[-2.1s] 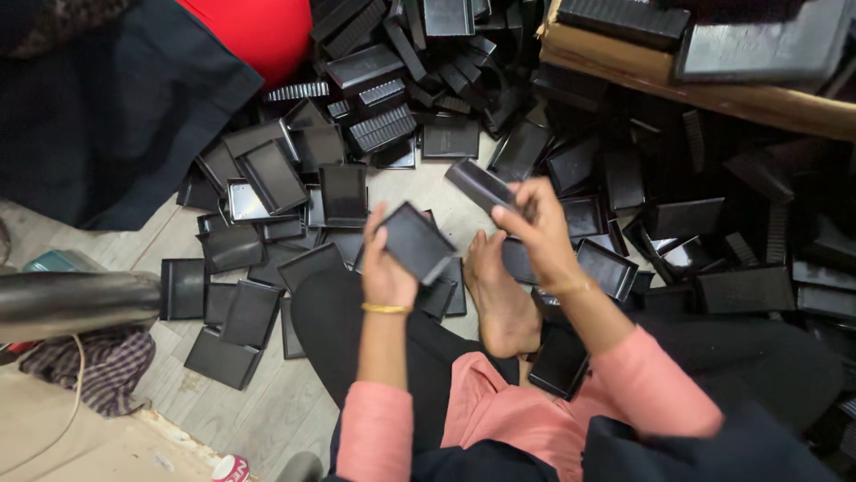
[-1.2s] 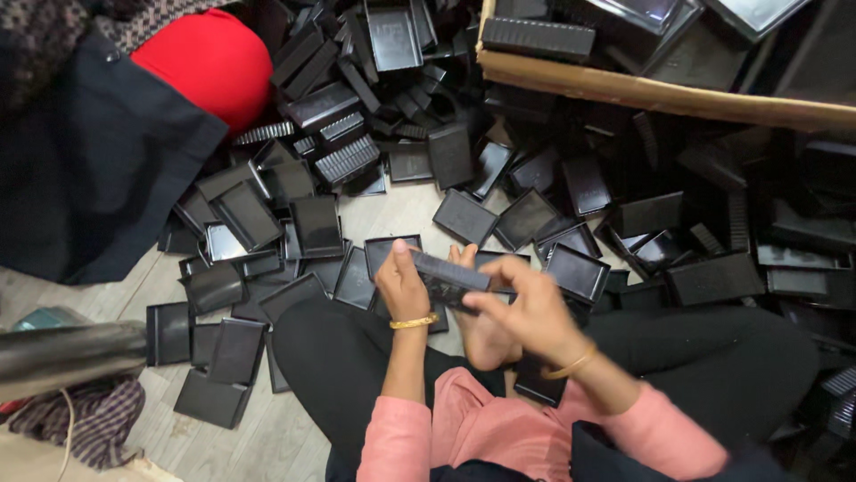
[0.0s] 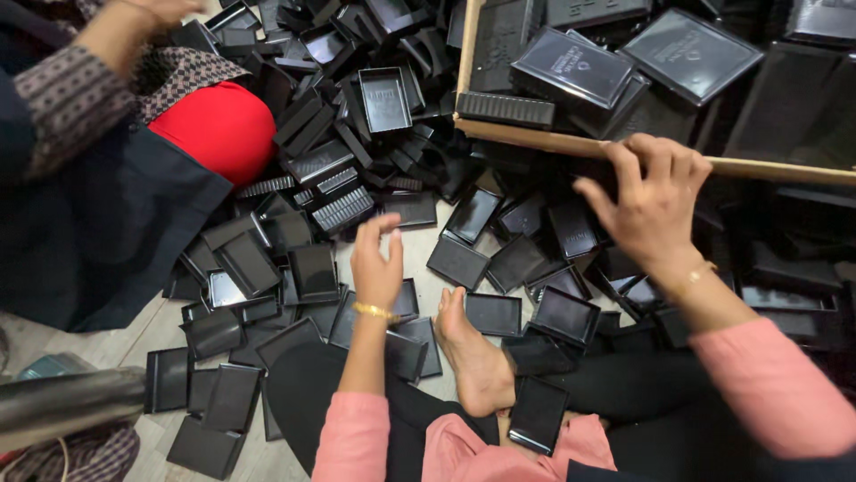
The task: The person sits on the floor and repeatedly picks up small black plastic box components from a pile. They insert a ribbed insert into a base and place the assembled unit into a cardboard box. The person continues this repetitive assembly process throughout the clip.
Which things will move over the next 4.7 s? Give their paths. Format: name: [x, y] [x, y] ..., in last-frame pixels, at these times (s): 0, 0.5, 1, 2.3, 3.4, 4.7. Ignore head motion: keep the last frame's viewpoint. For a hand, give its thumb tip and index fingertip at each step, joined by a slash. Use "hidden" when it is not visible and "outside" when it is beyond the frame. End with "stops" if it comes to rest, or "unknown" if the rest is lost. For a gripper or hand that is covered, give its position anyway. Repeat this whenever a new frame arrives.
cardboard box: [662, 91] [590, 91] hidden [627, 146] stops
black plastic box half: hidden hidden hidden [451, 334] [459, 351] [434, 312]
left hand: [397, 235]/[396, 222] [384, 292]/[390, 285] [352, 221]/[346, 193] [412, 305]/[450, 283] [428, 300]/[425, 323] [393, 284]/[423, 265]
right hand: [583, 176]/[617, 143] [609, 58]/[639, 43] unknown

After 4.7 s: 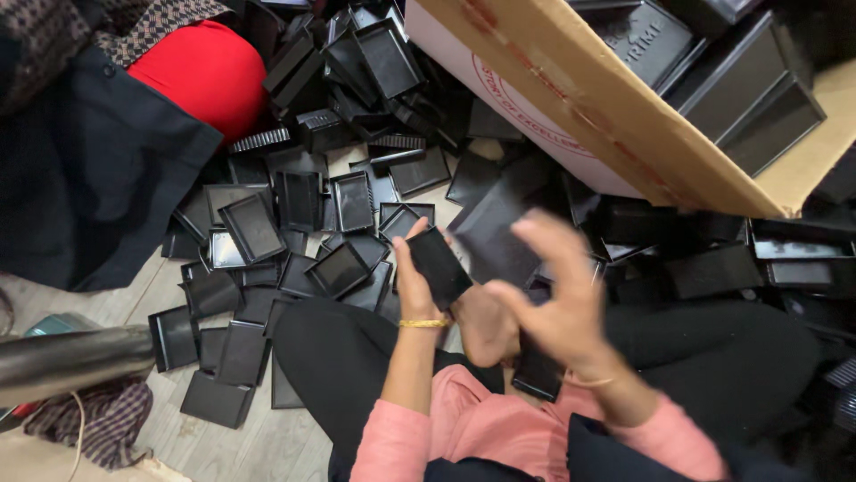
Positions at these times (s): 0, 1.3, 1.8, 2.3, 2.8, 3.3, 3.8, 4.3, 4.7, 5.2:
black plastic box half: hidden [431, 235] [459, 292] [476, 292] [484, 320] hidden hidden hidden hidden hidden
black plastic box half: hidden [508, 292] [513, 278] [507, 286] [488, 308] hidden hidden hidden hidden hidden
left hand: [395, 240]/[426, 221] [425, 220]/[420, 206] [421, 265]/[446, 246] [437, 259]/[475, 237] [444, 267]/[443, 284] [495, 338]/[489, 289] [450, 287]/[453, 261] [256, 254]/[252, 250] [286, 219]/[261, 213] [377, 245]/[374, 227]
right hand: [496, 282]/[529, 227] [511, 297]/[519, 289] [506, 296]/[521, 252] [497, 311]/[512, 264] [497, 332]/[491, 313] [717, 86]/[766, 33] [337, 65]/outside [388, 191]/[383, 144] [480, 252]/[459, 214] [548, 290]/[553, 264]

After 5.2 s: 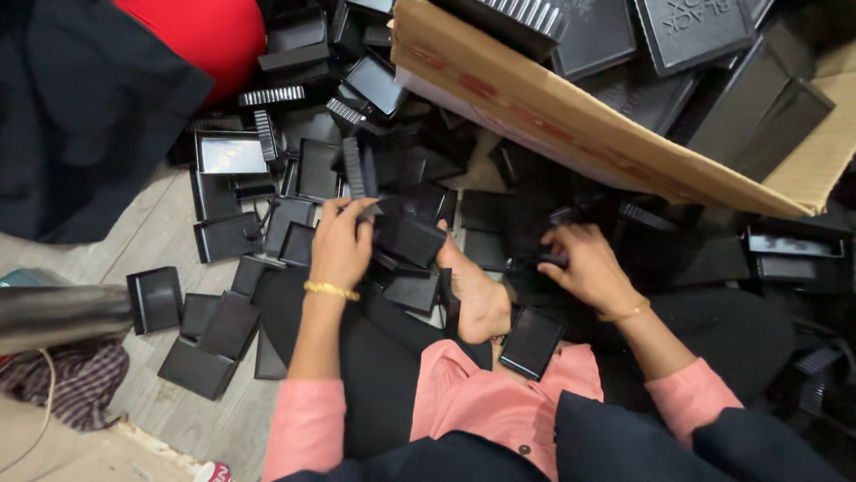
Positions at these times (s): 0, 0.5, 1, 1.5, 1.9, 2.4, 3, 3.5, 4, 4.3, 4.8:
black plastic box half: hidden hidden [402, 186] [426, 244] [460, 273] [477, 305] hidden hidden hidden hidden hidden
black plastic box half: hidden hidden [472, 271] [502, 246] [478, 272] [487, 299] hidden hidden hidden hidden hidden
black plastic box half: hidden hidden hidden hidden hidden hidden hidden [414, 278] [464, 324] [451, 315] [465, 314]
black plastic box half: hidden hidden hidden hidden hidden hidden hidden [497, 289] [489, 296] [488, 296] [479, 309]
left hand: [369, 219]/[366, 200] [426, 275]/[418, 253] [412, 206]/[398, 163] [407, 215]/[416, 178] [456, 256]/[462, 210] [467, 272]/[458, 255] [441, 264]/[449, 210] [381, 243]/[417, 218] [461, 293]/[478, 262] [430, 280]/[457, 249] [432, 274]/[474, 261]
right hand: [536, 273]/[542, 249] [493, 216]/[509, 206] [474, 304]/[461, 265] [498, 273]/[510, 223] [474, 305]/[490, 250] [496, 310]/[474, 286] [638, 157]/[659, 134] [492, 273]/[487, 241] [496, 273]/[484, 266] [491, 306]/[501, 259] [478, 329]/[482, 282]

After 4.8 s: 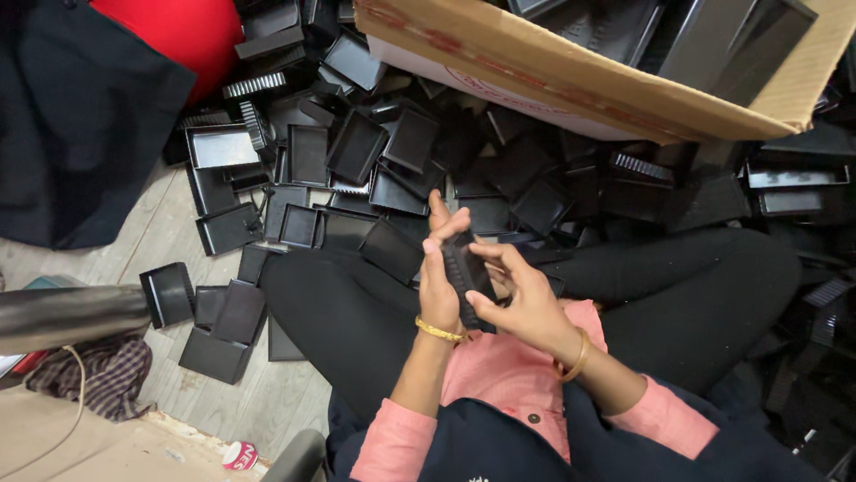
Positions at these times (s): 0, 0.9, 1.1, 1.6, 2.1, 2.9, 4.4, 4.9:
black plastic box half: hidden [408, 137] [367, 160] [442, 231] [447, 224] hidden hidden hidden
black plastic box half: hidden hidden [413, 173] [458, 204] [452, 218] hidden hidden hidden
black plastic box half: hidden hidden hidden hidden hidden hidden [453, 255] [484, 274]
black plastic box half: hidden hidden hidden hidden hidden hidden [524, 171] [493, 268]
left hand: [426, 244]/[467, 228] [433, 163]/[412, 112] [390, 182]/[349, 139] [405, 205]/[425, 182] [410, 193]/[429, 179] [409, 181]/[415, 168] [418, 222]/[447, 212] [463, 227]/[490, 221]
right hand: [477, 294]/[477, 249] [571, 131]/[596, 92] [416, 191]/[421, 147] [458, 215]/[481, 183] [474, 245]/[463, 219] [605, 65]/[594, 53] [518, 200]/[520, 145] [484, 272]/[488, 246]

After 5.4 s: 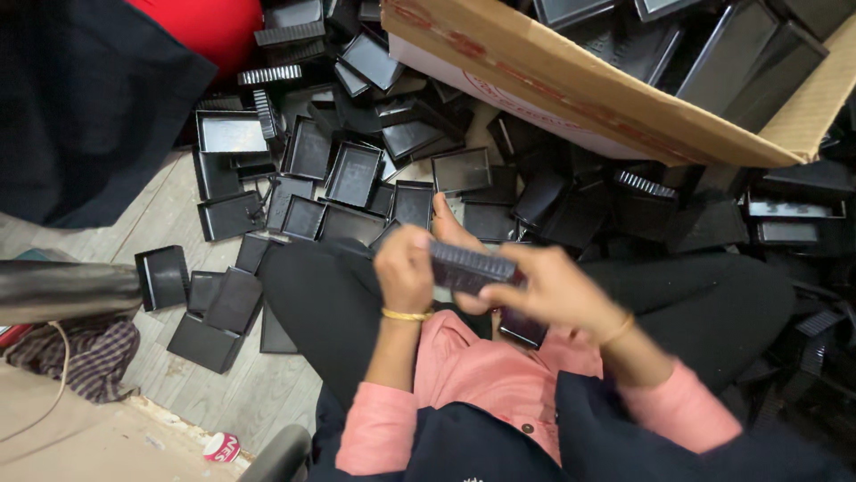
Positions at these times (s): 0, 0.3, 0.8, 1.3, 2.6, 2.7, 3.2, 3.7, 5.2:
black plastic box half: hidden hidden [383, 254] [456, 253] [477, 282] [479, 282] [486, 302] hidden hidden
black plastic box half: hidden hidden [475, 243] [473, 247] [490, 281] [491, 282] [495, 293] hidden hidden
left hand: [417, 231]/[418, 239] [401, 242]/[390, 237] [334, 231]/[356, 224] [447, 230]/[453, 213] [456, 240]/[475, 223] [462, 242]/[481, 226] [461, 242]/[454, 254] [400, 188]/[384, 181] [421, 214]/[456, 204]
right hand: [490, 285]/[496, 255] [523, 156]/[508, 133] [492, 234]/[494, 210] [479, 281]/[483, 226] [491, 312]/[502, 260] [490, 314]/[499, 263] [501, 308]/[500, 311] [617, 158]/[580, 169] [488, 272]/[501, 223]

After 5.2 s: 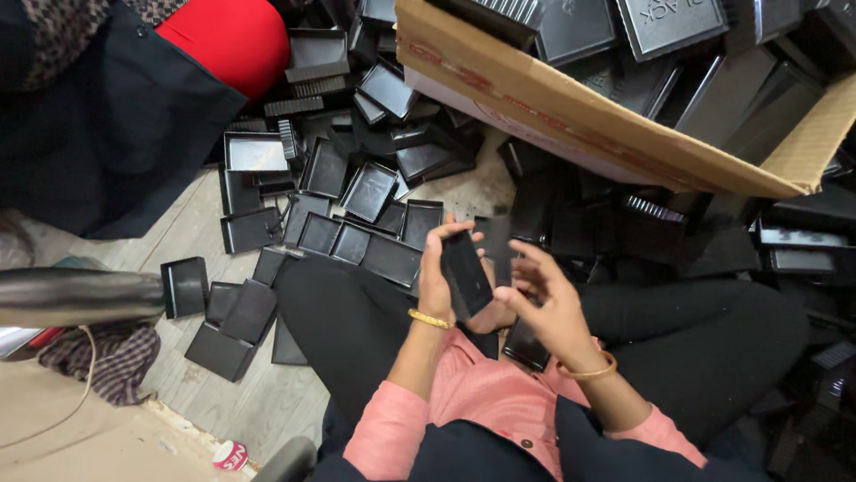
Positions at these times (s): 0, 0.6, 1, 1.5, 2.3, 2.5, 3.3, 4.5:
black plastic box half: [464, 274] [466, 298] [457, 281] hidden hidden hidden hidden hidden
black plastic box half: [499, 250] [474, 294] [461, 273] hidden hidden hidden hidden hidden
black plastic box half: hidden hidden hidden hidden [418, 271] [445, 279] [440, 268] hidden
black plastic box half: hidden hidden hidden hidden [485, 249] [458, 265] [445, 259] hidden
left hand: [432, 235]/[466, 226] [433, 235]/[465, 247] [404, 235]/[428, 248] [370, 229]/[357, 234] [372, 243]/[392, 227] [391, 234]/[434, 226] [390, 232]/[410, 241] [404, 235]/[384, 215]
right hand: [496, 294]/[510, 246] [489, 322]/[478, 294] [468, 300]/[477, 270] [424, 230]/[417, 220] [479, 292]/[486, 240] [465, 310]/[469, 253] [469, 282]/[487, 264] [445, 281]/[455, 243]

